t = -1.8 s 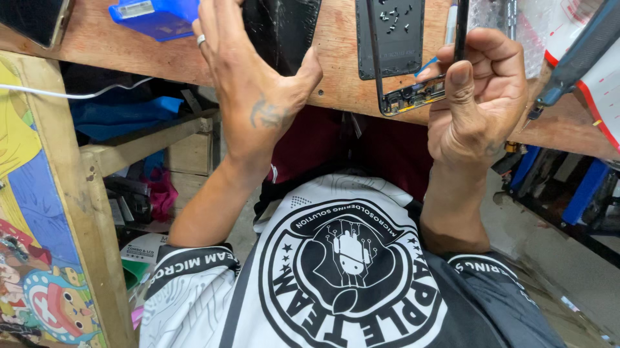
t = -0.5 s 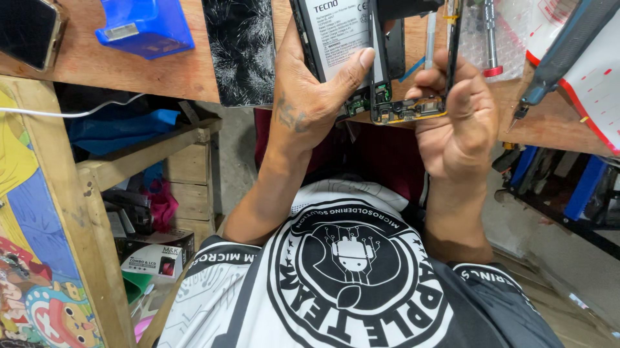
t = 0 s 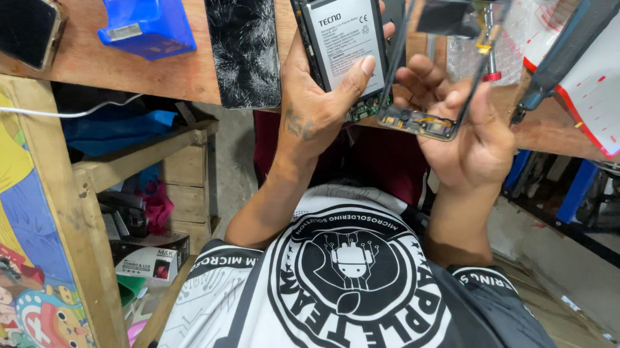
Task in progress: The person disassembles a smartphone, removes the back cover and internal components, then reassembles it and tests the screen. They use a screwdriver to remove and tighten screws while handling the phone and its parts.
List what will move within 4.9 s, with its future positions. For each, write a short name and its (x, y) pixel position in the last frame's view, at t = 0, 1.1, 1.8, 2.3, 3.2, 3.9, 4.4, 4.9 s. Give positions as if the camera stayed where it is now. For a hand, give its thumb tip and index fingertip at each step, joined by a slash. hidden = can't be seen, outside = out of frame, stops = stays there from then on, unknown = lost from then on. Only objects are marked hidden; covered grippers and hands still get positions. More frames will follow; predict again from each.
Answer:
Tecno smartphone body: (345, 43) (395, 62) (402, 60) (401, 70) (395, 62) (396, 56) (398, 41) (397, 51)
black phone midframe: (441, 53) (410, 53) (374, 73) (363, 83) (360, 84) (367, 85) stops
left hand: (368, 66)/(354, 16) (333, 61)/(355, 28) (387, 86)/(345, 14) (373, 108)/(349, 29) (371, 118)/(348, 35) (381, 120)/(355, 39) stops
right hand: (490, 90)/(452, 107) (385, 113)/(465, 34) (376, 142)/(403, 86) (377, 87)/(407, 58) (374, 68)/(400, 61) (382, 65)/(393, 59) (383, 72)/(383, 52) (398, 91)/(384, 66)

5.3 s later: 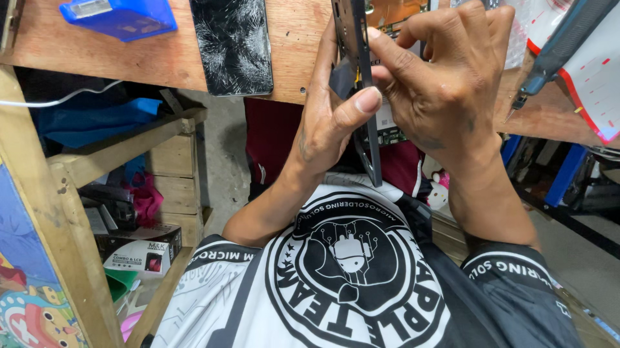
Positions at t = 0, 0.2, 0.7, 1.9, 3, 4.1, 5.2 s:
Tecno smartphone body: (389, 39) (390, 58) (382, 50) (378, 45) (391, 65) (400, 73) (366, 56)
black phone midframe: (356, 72) (352, 68) (352, 61) (378, 48) (391, 62) (400, 69) (366, 53)
left hand: (369, 101)/(346, 19) (368, 99)/(331, 14) (371, 88)/(325, 1) (329, 54)/(357, 31) (362, 64)/(386, 62) (366, 75)/(391, 61) (325, 53)/(349, 30)
right hand: (382, 72)/(381, 39) (406, 90)/(423, 48) (380, 144)/(407, 129) (419, 82)/(436, 84) outside/(447, 14) outside/(471, 11) (419, 70)/(408, 75)

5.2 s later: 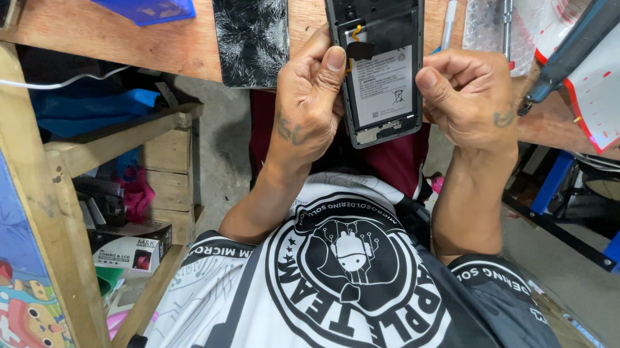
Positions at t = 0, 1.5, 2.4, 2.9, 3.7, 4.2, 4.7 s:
Tecno smartphone body: (378, 56) (379, 63) (386, 88) (385, 90) (385, 86) stops
black phone midframe: (378, 53) (399, 51) (397, 65) stops
left hand: (340, 50)/(363, 29) (368, 50)/outside (372, 73)/(378, 62) (377, 70)/(383, 59) (377, 72)/(380, 60) (367, 77)/(372, 60) (349, 76)/(360, 53)
right hand: (428, 73)/(415, 78) (438, 113)/(445, 71) (411, 92)/(439, 61) (406, 91)/(419, 76) (411, 95)/(439, 63) (415, 92)/(439, 75) (480, 96)/(483, 66)

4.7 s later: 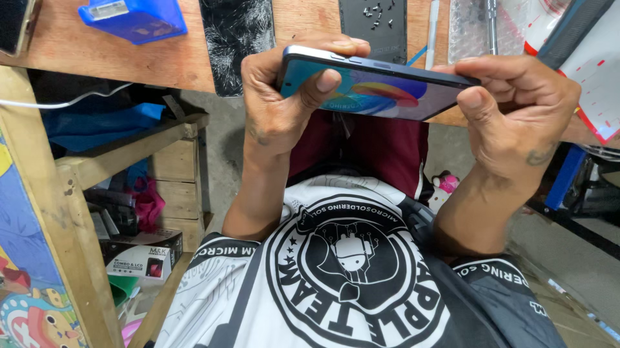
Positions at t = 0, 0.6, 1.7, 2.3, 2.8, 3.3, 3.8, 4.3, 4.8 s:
Tecno smartphone body: (378, 85) (374, 75) (394, 81) (398, 101) (397, 85) (409, 48) (405, 58) (413, 59) (419, 59)
black phone midframe: (383, 66) (378, 50) (398, 44) (410, 72) (407, 67) hidden hidden hidden hidden
left hand: (337, 80)/(347, 57) (315, 70)/(328, 41) (399, 57)/(392, 49) (404, 92)/(407, 60) (371, 61)/(371, 44) (338, 47)/(346, 38) (376, 89)/(348, 49) (389, 102)/(357, 71) (371, 105)/(360, 78)
right hand: (468, 93)/(471, 63) (463, 109)/(468, 76) (443, 63)/(441, 41) (417, 93)/(438, 79) (414, 93)/(436, 72) (572, 41)/(574, 11) (486, 53)/(397, 7) (479, 52)/(397, 34) (485, 46)/(404, 26)

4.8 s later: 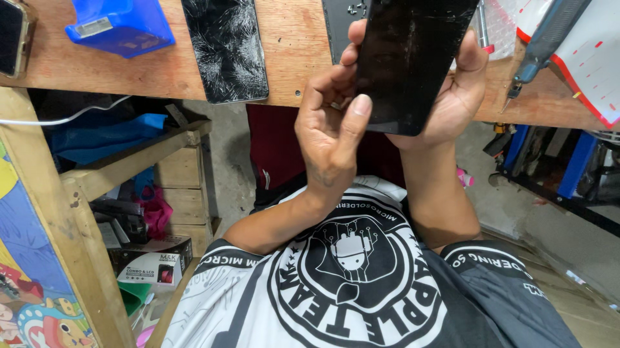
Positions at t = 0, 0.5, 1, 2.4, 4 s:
Tecno smartphone body: (412, 53) (407, 57) (414, 58) (404, 63) (408, 57)
left hand: (365, 102)/(352, 76) (332, 93)/(334, 84) (330, 94)/(332, 85) (333, 98)/(335, 86) (382, 111)/(363, 86)
right hand: (477, 35)/(393, 21) (469, 42)/(387, 35) (480, 44)/(394, 39) (470, 52)/(387, 41) (468, 39)/(392, 31)

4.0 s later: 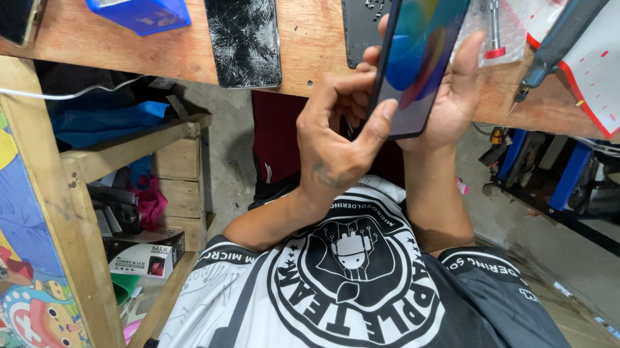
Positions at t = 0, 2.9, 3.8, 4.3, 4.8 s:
Tecno smartphone body: (418, 56) (427, 66) (423, 64) (352, 57) (341, 49)
left hand: (391, 107)/(374, 81) (375, 18)/(371, 9) outside/(370, 1) (350, 45)/(368, 13) (329, 44)/(364, 19)
right hand: (478, 42)/(404, 30) (489, 44)/(404, 36) (483, 41)/(409, 35) (389, 78)/(393, 38) (477, 43)/(499, 33)

